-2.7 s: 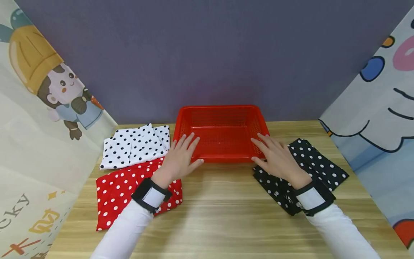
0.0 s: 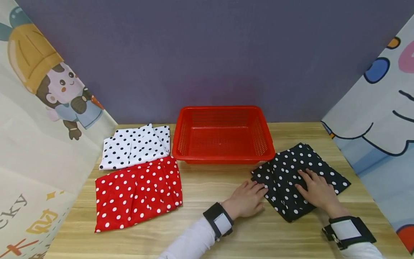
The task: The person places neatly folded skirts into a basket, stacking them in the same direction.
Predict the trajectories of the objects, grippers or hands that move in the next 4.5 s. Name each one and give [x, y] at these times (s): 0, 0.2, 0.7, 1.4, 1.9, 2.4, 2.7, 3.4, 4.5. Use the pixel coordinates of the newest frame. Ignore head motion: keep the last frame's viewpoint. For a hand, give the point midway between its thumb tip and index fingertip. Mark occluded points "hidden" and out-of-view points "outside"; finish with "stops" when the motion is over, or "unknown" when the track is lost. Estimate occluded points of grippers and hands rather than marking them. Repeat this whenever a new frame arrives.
black polka-dot skirt: [300, 180] [298, 184] [288, 192] [273, 201] [257, 202] [243, 201] [237, 200] [228, 200] [229, 200]
left hand: [269, 199] [266, 200] [255, 202] [239, 204] [228, 206] [215, 205] [209, 205] [200, 205] [198, 195]
right hand: [302, 181] [301, 185] [292, 196] [281, 202] [288, 197] [278, 196] [271, 195] [261, 195] [263, 191]

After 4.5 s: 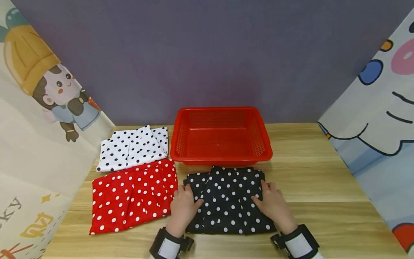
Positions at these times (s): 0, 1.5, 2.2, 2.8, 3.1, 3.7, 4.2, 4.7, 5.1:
black polka-dot skirt: [227, 201] [227, 202] [229, 199] [229, 183] [229, 174] [227, 156] [226, 145] [225, 134] [225, 129]
left hand: [197, 196] [198, 200] [198, 201] [196, 184] [195, 174] [195, 155] [195, 142] [196, 131] [196, 125]
right hand: [261, 191] [260, 194] [265, 194] [264, 180] [263, 170] [261, 150] [258, 137] [258, 126] [256, 119]

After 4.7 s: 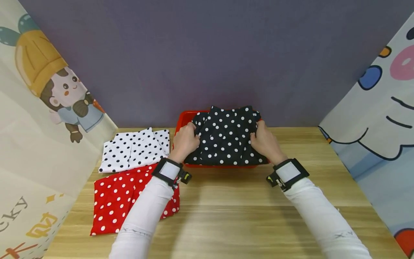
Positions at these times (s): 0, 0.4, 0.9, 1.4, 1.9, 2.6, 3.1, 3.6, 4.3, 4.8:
left hand: [197, 133] [197, 128] [200, 129] [200, 130] [201, 134] [201, 139] [199, 141] [201, 139] [200, 152] [191, 168]
right hand: [258, 128] [256, 122] [254, 126] [249, 126] [248, 134] [245, 139] [245, 138] [246, 139] [258, 149] [262, 169]

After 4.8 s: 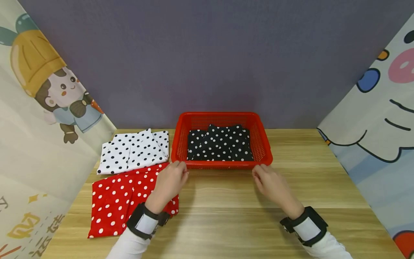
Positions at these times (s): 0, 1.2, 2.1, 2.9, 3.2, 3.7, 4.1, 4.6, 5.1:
red polka-dot skirt: [133, 200] [133, 200] [137, 202] [153, 209] [161, 210] [178, 209] [189, 207] [198, 207] [210, 206]
left hand: [186, 174] [136, 196] [133, 205] [148, 213] [156, 213] [174, 211] [185, 210] stops
right hand: [258, 177] [242, 194] [226, 202] [216, 207] [211, 210] [204, 219] [213, 218] [225, 218] [238, 218]

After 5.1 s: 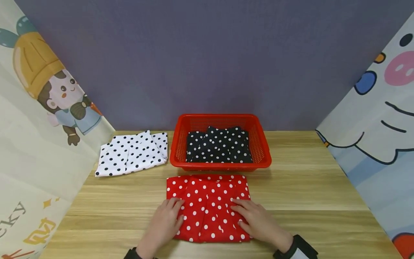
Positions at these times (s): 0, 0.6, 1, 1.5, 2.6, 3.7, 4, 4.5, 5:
red polka-dot skirt: [208, 208] [218, 209] [221, 208] [221, 208] [221, 208] [222, 209] [222, 211] [223, 207] [223, 197]
left hand: [185, 212] [195, 212] [199, 212] [194, 199] [193, 200] [194, 201] [192, 203] [190, 204] [190, 193]
right hand: [237, 220] [245, 220] [249, 220] [254, 197] [256, 199] [255, 198] [256, 200] [259, 200] [260, 190]

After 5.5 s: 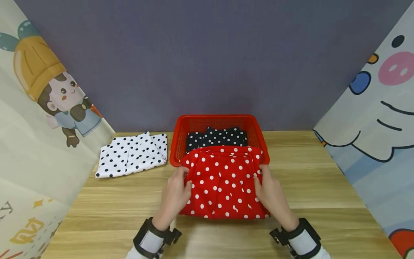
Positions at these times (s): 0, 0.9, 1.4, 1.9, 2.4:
red polka-dot skirt: [224, 183] [223, 159] [222, 148] [221, 140] [221, 135]
left hand: [191, 177] [192, 152] [193, 140] [193, 134] [193, 130]
right hand: [258, 175] [255, 149] [253, 137] [251, 128] [249, 123]

